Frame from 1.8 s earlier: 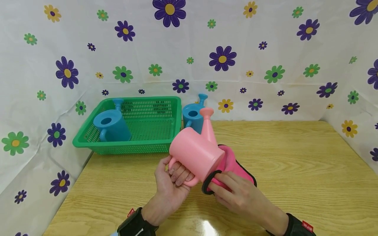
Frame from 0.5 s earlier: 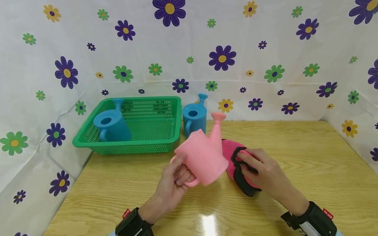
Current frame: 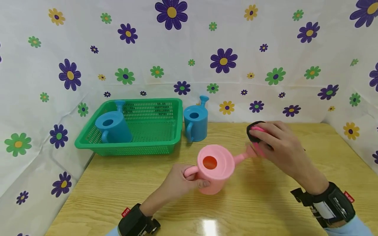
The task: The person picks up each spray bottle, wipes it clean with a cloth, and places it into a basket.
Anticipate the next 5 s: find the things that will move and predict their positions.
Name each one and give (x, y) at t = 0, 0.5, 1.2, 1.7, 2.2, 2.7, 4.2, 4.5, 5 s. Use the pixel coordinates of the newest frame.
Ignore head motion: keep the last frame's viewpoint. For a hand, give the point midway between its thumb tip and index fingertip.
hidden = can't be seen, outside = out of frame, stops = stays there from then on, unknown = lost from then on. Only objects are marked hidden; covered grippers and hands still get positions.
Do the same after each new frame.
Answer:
pink watering can: (215, 170) (224, 178) (212, 173) (215, 172) (215, 174) (224, 181) (220, 176) (218, 173) (217, 172)
pink cloth with black trim: (258, 137) (248, 150) (247, 162) (248, 163) (247, 164) (231, 161) (247, 161) (257, 161) (256, 159)
left hand: (198, 178) (210, 185) (205, 183) (208, 181) (207, 186) (208, 189) (207, 187) (204, 185) (198, 187)
right hand: (244, 138) (214, 159) (210, 182) (215, 186) (213, 180) (217, 168) (222, 178) (222, 184) (226, 182)

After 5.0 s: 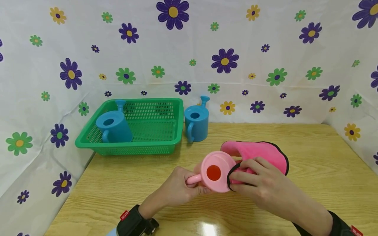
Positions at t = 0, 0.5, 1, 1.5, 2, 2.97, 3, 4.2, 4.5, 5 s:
pink watering can: (217, 172) (216, 180) (228, 194) (229, 195) (228, 196) (216, 182) (216, 182) (222, 189) (226, 191) (228, 194)
pink cloth with black trim: (258, 159) (243, 164) (232, 165) (241, 158) (242, 162) (241, 173) (241, 173) (231, 172) (231, 167) (240, 172)
left hand: (198, 188) (192, 192) (201, 201) (203, 201) (202, 201) (194, 192) (194, 192) (199, 197) (198, 200) (200, 202)
right hand: (227, 183) (227, 173) (219, 167) (211, 166) (210, 173) (213, 198) (214, 198) (217, 183) (218, 172) (220, 162)

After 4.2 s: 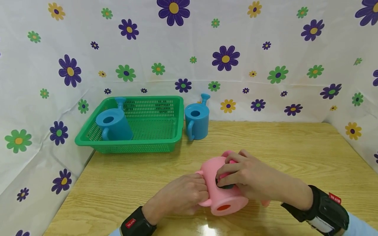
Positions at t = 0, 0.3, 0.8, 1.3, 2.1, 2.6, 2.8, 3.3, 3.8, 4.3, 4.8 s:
pink watering can: (222, 187) (226, 190) (229, 193) (228, 193) (226, 190) (220, 186) (218, 185) (216, 183) (217, 184) (221, 188) (225, 192)
pink cloth with black trim: (232, 170) (231, 165) (241, 170) (240, 170) (234, 166) (233, 174) (232, 178) (233, 178) (234, 177) (236, 173) (238, 164)
left hand: (199, 195) (199, 198) (200, 200) (199, 200) (199, 200) (197, 196) (194, 194) (190, 191) (191, 193) (194, 197) (198, 203)
right hand: (217, 181) (218, 170) (221, 160) (221, 161) (221, 167) (222, 185) (222, 189) (222, 192) (223, 190) (225, 181) (230, 164)

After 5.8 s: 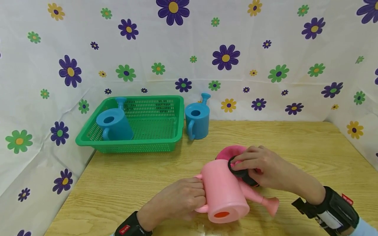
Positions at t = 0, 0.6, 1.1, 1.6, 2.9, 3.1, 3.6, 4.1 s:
pink watering can: (224, 191) (221, 187) (218, 184) (218, 185) (217, 185) (216, 184) (214, 181) (213, 181)
pink cloth with black trim: (239, 165) (240, 172) (240, 175) (241, 174) (243, 165) (244, 165) (248, 165) (251, 165)
left hand: (197, 201) (196, 198) (193, 193) (194, 196) (194, 195) (192, 193) (190, 192) (189, 191)
right hand: (231, 167) (227, 185) (231, 190) (234, 184) (233, 186) (240, 184) (245, 185) (247, 184)

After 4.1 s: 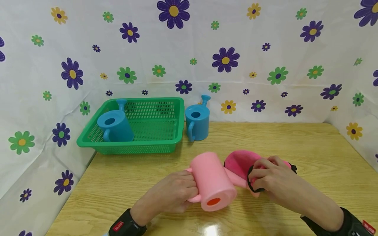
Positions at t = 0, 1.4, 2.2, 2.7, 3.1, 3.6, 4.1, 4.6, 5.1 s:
pink watering can: (213, 182) (189, 153) (136, 118) (145, 125) (140, 125) stops
pink cloth with black trim: (250, 167) (269, 169) stops
left hand: (189, 192) (172, 169) (131, 134) (134, 133) (130, 128) (138, 123) (139, 124) (165, 127) (197, 141)
right hand: (247, 185) (262, 168) stops

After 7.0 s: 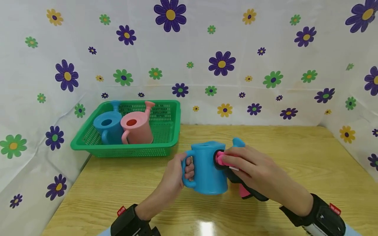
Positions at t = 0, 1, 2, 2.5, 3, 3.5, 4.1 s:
pink cloth with black trim: (239, 178) (225, 182) (227, 183) (225, 182) (224, 183) (227, 181) (230, 181)
blue watering can: (209, 168) (207, 176) (205, 162) (206, 161) (207, 168) (208, 176) (208, 178)
left hand: (182, 156) (189, 163) (179, 154) (178, 156) (181, 160) (183, 164) (183, 166)
right hand: (219, 162) (199, 168) (196, 196) (196, 192) (199, 180) (207, 169) (211, 165)

